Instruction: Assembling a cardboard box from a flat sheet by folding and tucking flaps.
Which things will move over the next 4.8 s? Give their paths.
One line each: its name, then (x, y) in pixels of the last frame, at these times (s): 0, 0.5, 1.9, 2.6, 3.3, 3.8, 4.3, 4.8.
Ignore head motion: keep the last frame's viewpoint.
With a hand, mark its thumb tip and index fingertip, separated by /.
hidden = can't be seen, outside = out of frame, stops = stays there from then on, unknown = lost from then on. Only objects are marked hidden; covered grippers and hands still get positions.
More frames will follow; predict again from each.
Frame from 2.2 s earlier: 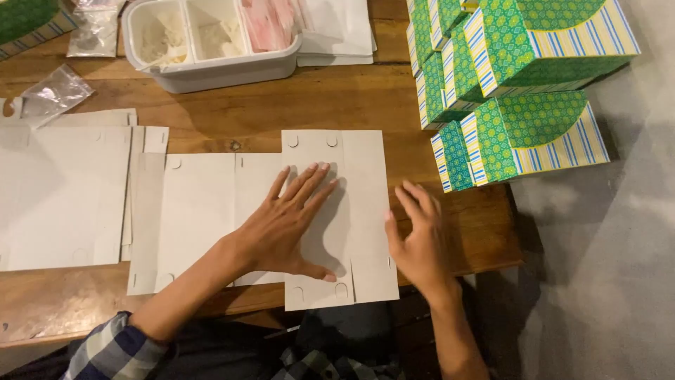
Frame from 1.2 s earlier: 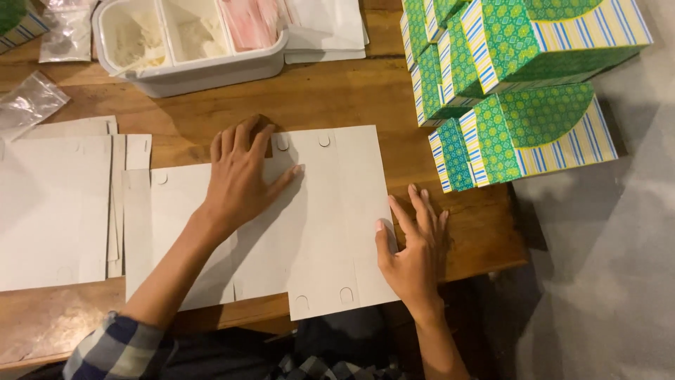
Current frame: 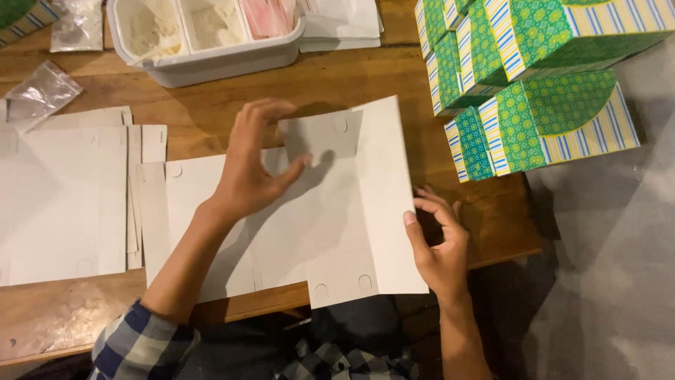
left hand: (308, 157)/(293, 111) (348, 255)/(334, 143) (348, 263)/(345, 157) stops
right hand: (406, 216)/(409, 202) (389, 234)/(364, 217) (355, 251)/(361, 208) (343, 195)/(349, 155) (357, 263)/(365, 216) (366, 288)/(370, 241) (360, 242)/(357, 202) (354, 202)/(349, 165)

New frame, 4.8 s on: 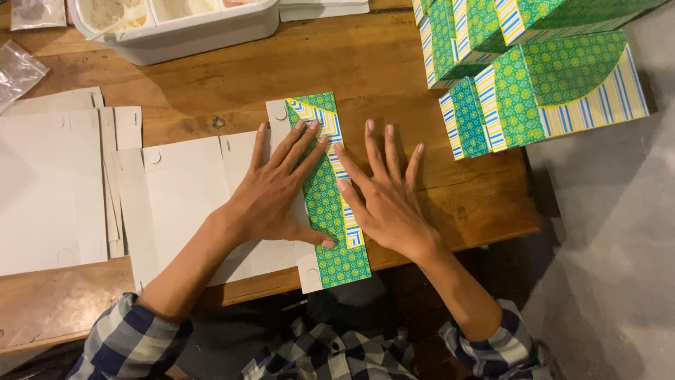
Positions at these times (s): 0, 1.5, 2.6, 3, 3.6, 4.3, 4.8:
green patterned cardboard box blank with white inside: (266, 201) (266, 204) (277, 203) (288, 204) (292, 196) stops
left hand: (335, 250)/(329, 137) (332, 253)/(327, 139) (325, 220)/(303, 118) (334, 230)/(322, 135) (365, 254)/(376, 210) (367, 266)/(375, 207) (366, 267)/(376, 213)
right hand: (340, 183)/(334, 143) (346, 255)/(351, 208) (398, 195)/(392, 192) (415, 247)/(409, 238) (403, 212)/(419, 188) (411, 238)/(404, 223) (384, 246)/(371, 230)

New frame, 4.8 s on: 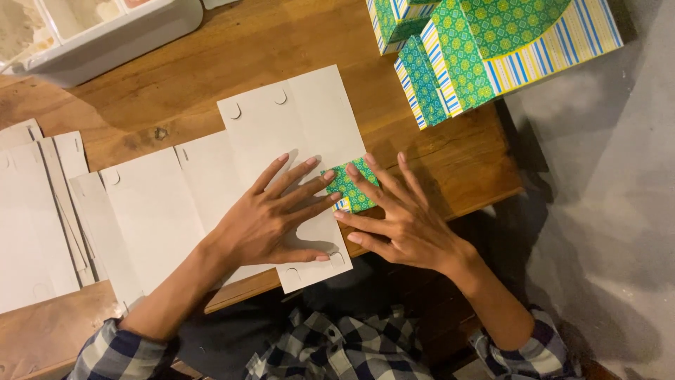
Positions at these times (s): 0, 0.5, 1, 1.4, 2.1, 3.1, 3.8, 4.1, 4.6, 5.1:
green patterned cardboard box blank with white inside: (238, 203) (240, 205) (239, 200) (227, 198) (247, 188) (256, 176) (257, 176) (250, 181) (267, 197) (267, 232)
left hand: (331, 260)/(337, 202) (330, 266)/(337, 202) (331, 282)/(337, 237) (313, 293)/(307, 232) (321, 235)/(307, 211) (322, 243)/(307, 188) (321, 241)/(310, 186) (304, 267)/(304, 223) (301, 312)/(308, 300) (398, 325)/(384, 286)
right hand: (347, 236)/(332, 220) (370, 236)/(364, 212) (349, 310)/(339, 291) (372, 250)/(375, 221) (358, 282)/(344, 254) (336, 222)/(376, 166) (351, 251)/(378, 206) (345, 281)/(341, 254) (412, 180)/(407, 173) (391, 202)/(394, 165)

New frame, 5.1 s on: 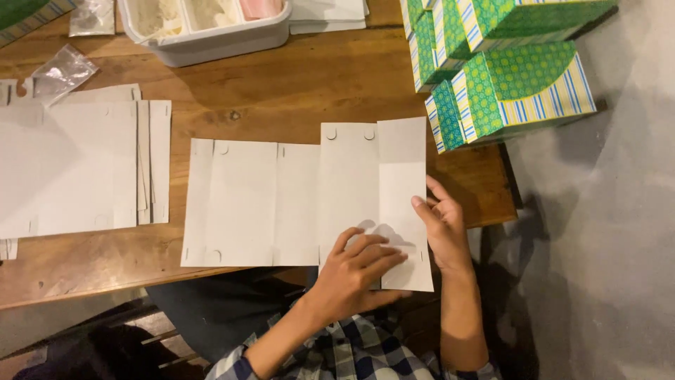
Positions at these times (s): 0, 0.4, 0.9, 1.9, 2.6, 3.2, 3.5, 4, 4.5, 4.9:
green patterned cardboard box blank with white inside: (311, 204) (321, 195) (296, 195) (267, 197) (265, 194) (268, 194) (265, 195) (263, 194) (261, 197) (311, 190)
left hand: (411, 291)/(404, 256) (321, 230)/(307, 182) (320, 232)/(306, 182) (278, 217)/(270, 174) unknown
right hand: (414, 199)/(418, 175) (422, 174)/(425, 143) (343, 163)/(335, 148) (283, 207)/(278, 168) (320, 216)/(309, 186) (324, 241)/(310, 217) (322, 210)/(307, 188) (312, 173)/(303, 146) (315, 223)/(310, 186) (419, 186)/(402, 163)

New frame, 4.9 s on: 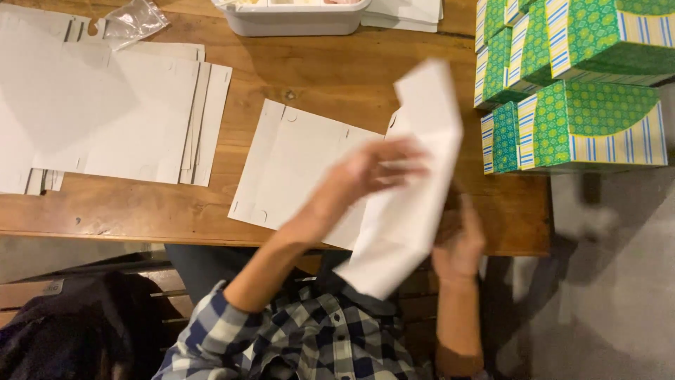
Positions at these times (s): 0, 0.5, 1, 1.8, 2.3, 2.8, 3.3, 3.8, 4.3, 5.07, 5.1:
green patterned cardboard box blank with white inside: (359, 185) (365, 191) (363, 180) (384, 185) (389, 183) (394, 180) (395, 181) (385, 178) (367, 170) (365, 161) (363, 161)
left hand: (363, 159)/(415, 142) (294, 199)/(237, 162) (253, 181)/(247, 158) (349, 186)/(354, 165) (352, 190)/(346, 146) (356, 189)/(349, 133) (375, 224)/(356, 136) (363, 235)/(361, 164) (350, 229)/(339, 165) (316, 191)/(327, 181) (312, 189)/(323, 180)
right hand: (464, 202)/(449, 176) (474, 236)/(476, 213) (350, 220)/(347, 187) (359, 220)/(359, 173) (406, 194)/(410, 158) (411, 192)/(416, 158) (441, 208)/(440, 184) (452, 259)/(450, 260) (435, 247)/(440, 227) (443, 234)/(435, 220) (444, 234)/(435, 221)

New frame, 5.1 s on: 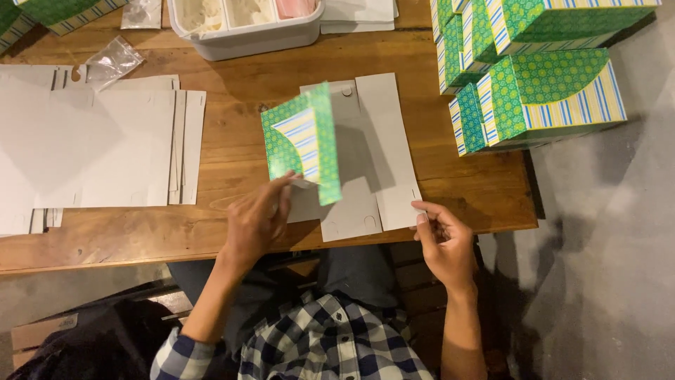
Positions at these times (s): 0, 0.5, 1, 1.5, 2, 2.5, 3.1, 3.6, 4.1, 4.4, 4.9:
green patterned cardboard box blank with white inside: (335, 158) (301, 165) (251, 175) (342, 194) (340, 191) (287, 188) (273, 187) (275, 186) stops
left hand: (290, 191)/(298, 181) (228, 225)/(222, 227) (165, 231)/(152, 207) (409, 272)/(405, 264) (357, 220)/(357, 182) (343, 221)/(340, 176) (305, 200)/(316, 167) (338, 213)/(335, 169) (338, 213)/(335, 169) (336, 213)/(334, 170) (340, 220)/(291, 149)
right hand: (423, 217)/(414, 206) (419, 224)/(412, 216) (384, 229)/(380, 210) (394, 199)/(385, 194) (448, 176)/(421, 165) (345, 207)/(327, 177) (322, 225)/(313, 174) (347, 154)/(365, 116) (343, 173)/(374, 122) (345, 202)/(373, 144) (341, 233)/(368, 172)

